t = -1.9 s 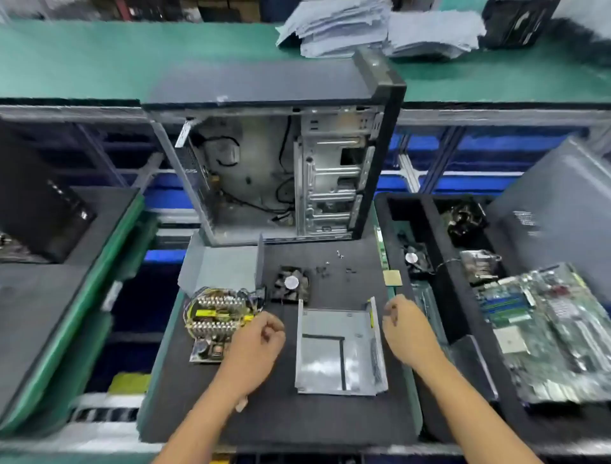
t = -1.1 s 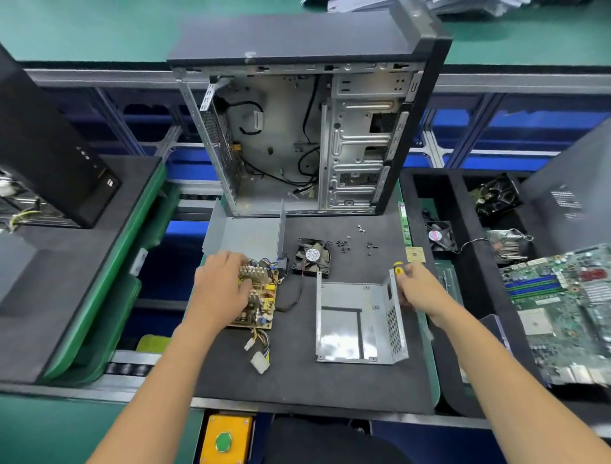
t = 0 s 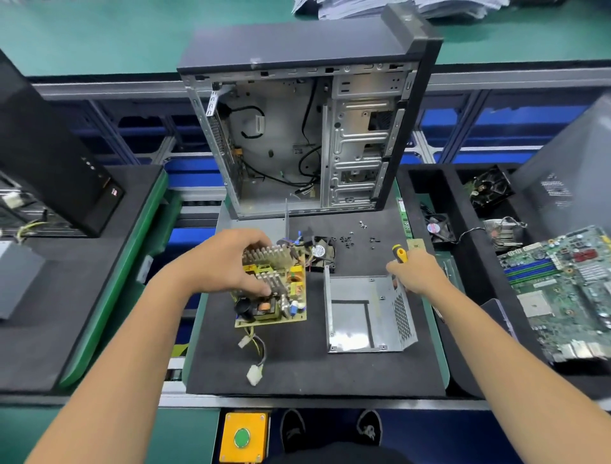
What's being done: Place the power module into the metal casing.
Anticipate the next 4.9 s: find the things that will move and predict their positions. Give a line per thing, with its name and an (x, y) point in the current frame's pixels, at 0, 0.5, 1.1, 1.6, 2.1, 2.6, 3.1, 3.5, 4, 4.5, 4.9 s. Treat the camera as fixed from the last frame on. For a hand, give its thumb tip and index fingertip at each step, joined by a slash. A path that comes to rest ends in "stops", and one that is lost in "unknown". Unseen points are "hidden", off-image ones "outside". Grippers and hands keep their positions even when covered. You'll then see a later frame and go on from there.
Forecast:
power supply circuit board with wires: (270, 286) (367, 283) (361, 305) (358, 315) (361, 320) (355, 317) (355, 318) (353, 319) (353, 317) (358, 319) (365, 316)
yellow and black screwdriver: (399, 257) (403, 257) (401, 245) (382, 252) (371, 262) (357, 252) (339, 257) (327, 258) (336, 249) (374, 258) (403, 276)
left hand: (273, 290)/(274, 247) (368, 288)/(364, 244) (362, 311)/(354, 274) (360, 317)/(354, 284) (363, 321)/(356, 294) (314, 302)/(303, 284) (299, 258)/(301, 257) (290, 276)/(287, 275) (317, 261)/(312, 268) (325, 275)/(316, 278) (358, 262)/(352, 259)
right hand: (394, 265)/(405, 274) (393, 247)/(404, 267) (378, 241)/(403, 256) (362, 263)/(383, 264) (373, 276)/(375, 267) (356, 265)/(366, 258) (326, 270)/(327, 259) (322, 271)/(321, 261) (338, 264)/(348, 259) (386, 257)/(387, 254) (423, 295)/(420, 288)

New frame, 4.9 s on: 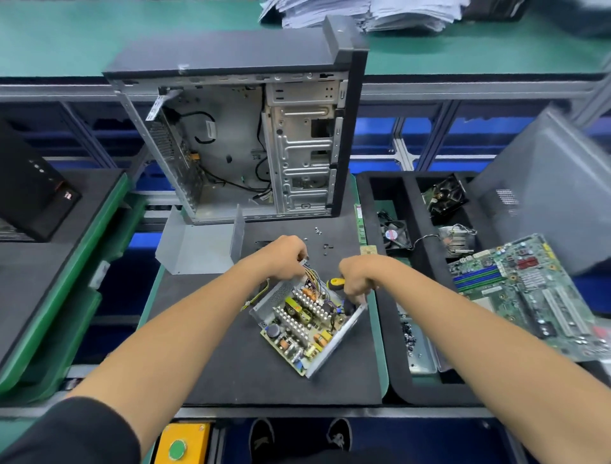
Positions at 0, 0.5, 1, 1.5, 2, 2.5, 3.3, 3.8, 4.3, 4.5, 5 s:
power supply circuit board with wires: (303, 323) (302, 319) (298, 324) (301, 323) (306, 321) (306, 320) (307, 324) (301, 318) (293, 316) (295, 316) (296, 310)
yellow and black screwdriver: (338, 283) (336, 285) (292, 290) (298, 284) (302, 283) (303, 283) (303, 287) (297, 284) (292, 285) (292, 289) (330, 272)
left hand: (300, 269)/(295, 266) (317, 255)/(314, 254) (253, 332)/(243, 323) (253, 313)/(256, 318) (262, 315)/(261, 317) (264, 318)/(259, 320) (303, 333)/(273, 301) (294, 324)/(273, 299) (240, 309)/(246, 310) (240, 308)/(249, 307) (248, 309)/(251, 315)
right hand: (364, 302)/(362, 295) (343, 309)/(347, 306) (303, 300)/(307, 289) (312, 294)/(314, 297) (322, 290)/(319, 293) (313, 293)/(319, 291) (314, 299)/(321, 300) (312, 297)/(314, 294) (305, 297)/(308, 295) (299, 295)/(307, 295) (329, 290)/(344, 296)

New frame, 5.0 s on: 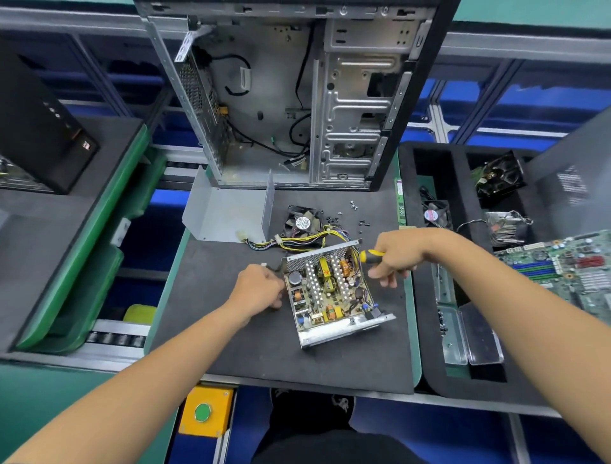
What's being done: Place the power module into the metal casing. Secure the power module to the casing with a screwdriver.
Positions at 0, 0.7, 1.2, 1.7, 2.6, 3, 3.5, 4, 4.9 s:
yellow and black screwdriver: (373, 255) (368, 203) (368, 199) (374, 178) (401, 185) (405, 178) (402, 182) (393, 187) (389, 255)
small screw: hidden hidden hidden hidden (348, 229) (345, 229) (352, 240) (355, 249) hidden
left hand: (279, 285)/(281, 291) (319, 205)/(325, 211) (344, 211)/(336, 215) (344, 193)/(343, 197) (344, 231)/(350, 226) (340, 231)/(349, 224) (348, 239)/(360, 232) (350, 249)/(360, 240) (374, 297)/(380, 277)
right hand: (370, 275)/(387, 284) (364, 219)/(369, 225) (364, 212)/(367, 214) (361, 181)/(371, 198) (391, 164)/(395, 195) (390, 159)/(391, 190) (381, 166)/(393, 193) (374, 177)/(390, 192) (372, 264)/(382, 261)

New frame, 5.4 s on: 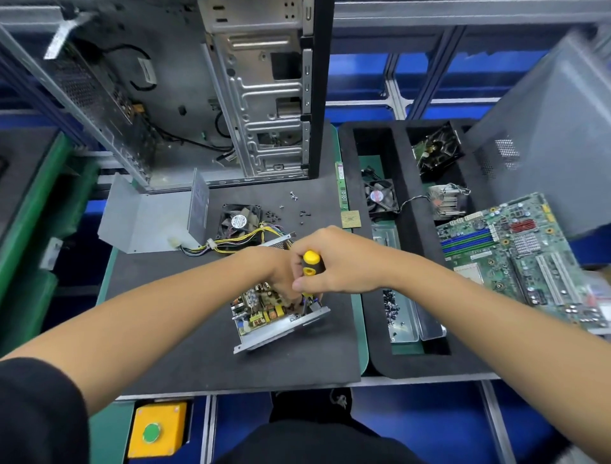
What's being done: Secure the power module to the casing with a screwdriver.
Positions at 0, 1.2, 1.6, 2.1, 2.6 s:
left hand: (301, 294)/(301, 287) (316, 306)/(312, 292) (308, 291)/(306, 285) (303, 290)/(307, 289) (301, 288)/(308, 285)

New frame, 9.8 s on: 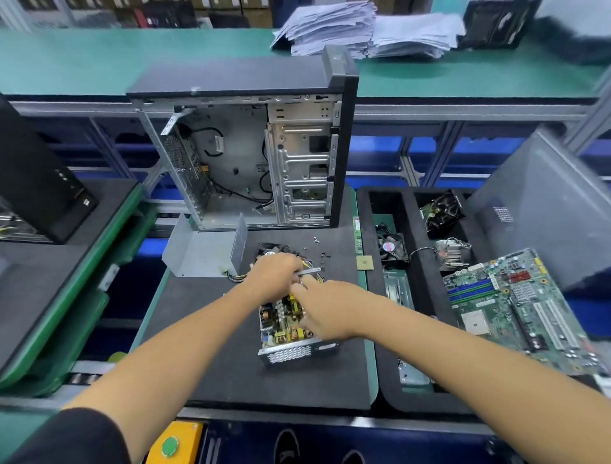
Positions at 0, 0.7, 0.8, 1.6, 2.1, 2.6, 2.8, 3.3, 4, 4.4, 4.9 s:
power supply circuit board with wires: (289, 316) (294, 314) (294, 315) (293, 315) (293, 315) (294, 313) (294, 314) (303, 322) (309, 323) stops
metal casing tray with vent grille: (294, 320) (299, 319) (298, 319) (298, 319) (297, 319) (298, 318) (299, 319) (306, 326) (311, 327) stops
yellow and black screwdriver: hidden hidden hidden hidden hidden hidden hidden (306, 296) (294, 223) (301, 221) (313, 223)
left hand: (293, 273)/(291, 277) (307, 279)/(306, 275) (307, 278)/(306, 276) (306, 277)/(308, 276) (307, 279)/(310, 274) (307, 278)/(311, 274) (307, 277)/(310, 274) (305, 283)/(307, 286) (242, 247)/(251, 252) (275, 241)/(277, 243) (300, 254)/(301, 257)
right hand: (304, 314)/(305, 297) (297, 306)/(318, 307) (299, 306)/(315, 301) (304, 299)/(313, 300) (294, 307)/(310, 305) (325, 307)/(318, 314) (320, 308)/(317, 309) (297, 309)/(294, 303) (281, 212)/(301, 225) (291, 214)/(303, 221) (305, 220)/(315, 222)

